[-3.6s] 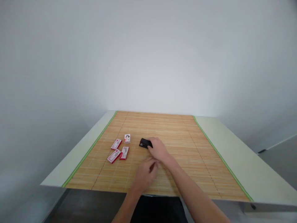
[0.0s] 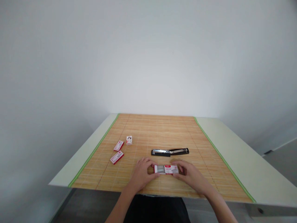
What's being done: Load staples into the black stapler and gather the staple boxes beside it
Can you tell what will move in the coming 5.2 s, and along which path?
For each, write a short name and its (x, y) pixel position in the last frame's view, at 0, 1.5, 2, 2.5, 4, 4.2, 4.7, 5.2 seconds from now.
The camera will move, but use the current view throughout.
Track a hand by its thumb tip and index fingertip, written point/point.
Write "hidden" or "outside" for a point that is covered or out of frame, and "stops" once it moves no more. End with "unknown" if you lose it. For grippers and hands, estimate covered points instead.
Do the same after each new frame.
black stapler: (170, 152) (170, 152) (170, 152) (170, 152) (172, 162) (175, 162) (169, 161) (164, 161)
left hand: (160, 175)/(158, 166) (160, 176)/(159, 165) (162, 175)/(160, 167) (156, 157)/(154, 148) (161, 166)/(160, 159) (161, 167)/(160, 159) (160, 166)/(160, 159) (160, 165)/(159, 156)
right hand: (175, 172)/(172, 164) (176, 170)/(175, 167) (174, 174)/(171, 168) (165, 169)/(166, 169) (169, 166)/(166, 162) (189, 162)/(188, 148) (178, 156)/(176, 149) (163, 160)/(159, 158)

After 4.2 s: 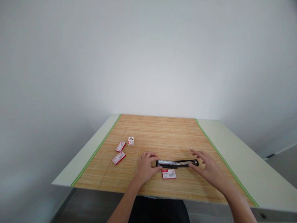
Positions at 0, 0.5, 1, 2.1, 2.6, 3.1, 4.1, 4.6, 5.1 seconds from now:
black stapler: (176, 164) (171, 163) (166, 163) (175, 166) (170, 167) stops
red and white staple box: (169, 174) (169, 174) (169, 174) (161, 170) (164, 172) (163, 171) (163, 171) hidden hidden
red and white staple box: (119, 158) (119, 158) (119, 158) (119, 158) (119, 158) (119, 158) (157, 166) (164, 170) (165, 171)
left hand: (162, 169)/(161, 160) (162, 168)/(161, 160) (161, 166)/(160, 158) (163, 180)/(162, 163) (168, 183)/(166, 166) (169, 187)/(167, 162) (159, 176)/(159, 159) (167, 183)/(167, 166) (123, 150)/(124, 140)
right hand: (191, 164)/(190, 150) (180, 157)/(178, 151) (165, 162)/(161, 159) (175, 157)/(173, 152) (171, 158)/(169, 152) (171, 157)/(169, 152) (174, 157)/(170, 152) (172, 157)/(169, 153) (177, 157)/(173, 151)

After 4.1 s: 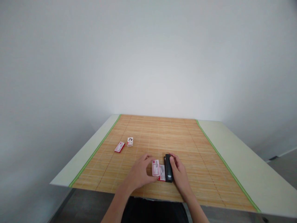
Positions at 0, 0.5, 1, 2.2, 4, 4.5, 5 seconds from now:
red and white staple box: (156, 168) (163, 172) (164, 173) (164, 173) hidden hidden hidden
red and white staple box: (120, 147) (120, 147) (120, 147) (160, 172) (163, 172) stops
small white patterned staple box: (130, 142) (130, 142) (130, 142) (130, 142) (159, 154) (161, 157) (161, 158)
left hand: (157, 178)/(158, 161) (165, 185)/(166, 168) (122, 151)/(123, 141) (167, 182)/(165, 163) (159, 150)/(158, 151) (162, 159)/(159, 152) (162, 167)/(159, 158)
right hand: (173, 158)/(169, 154) (172, 158)/(168, 154) (176, 158)/(173, 153) (173, 158)/(170, 154) (170, 175)/(174, 160) (165, 183)/(171, 165) (165, 182)/(169, 165)

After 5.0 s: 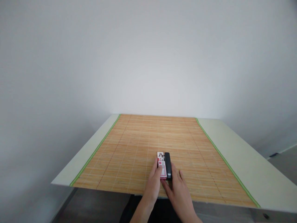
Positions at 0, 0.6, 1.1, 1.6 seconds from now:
black stapler: (168, 166) (194, 161) (206, 160) (206, 161)
red and white staple box: (163, 169) (190, 163) (201, 164) (200, 163)
small white patterned staple box: (161, 156) (185, 153) (195, 152) (195, 152)
left hand: (161, 165)/(159, 156) (196, 170)/(188, 151) (208, 172)/(196, 150) (200, 166)/(193, 149)
right hand: (165, 180)/(169, 163) (194, 174)/(194, 159) (205, 174)/(204, 160) (205, 174)/(205, 160)

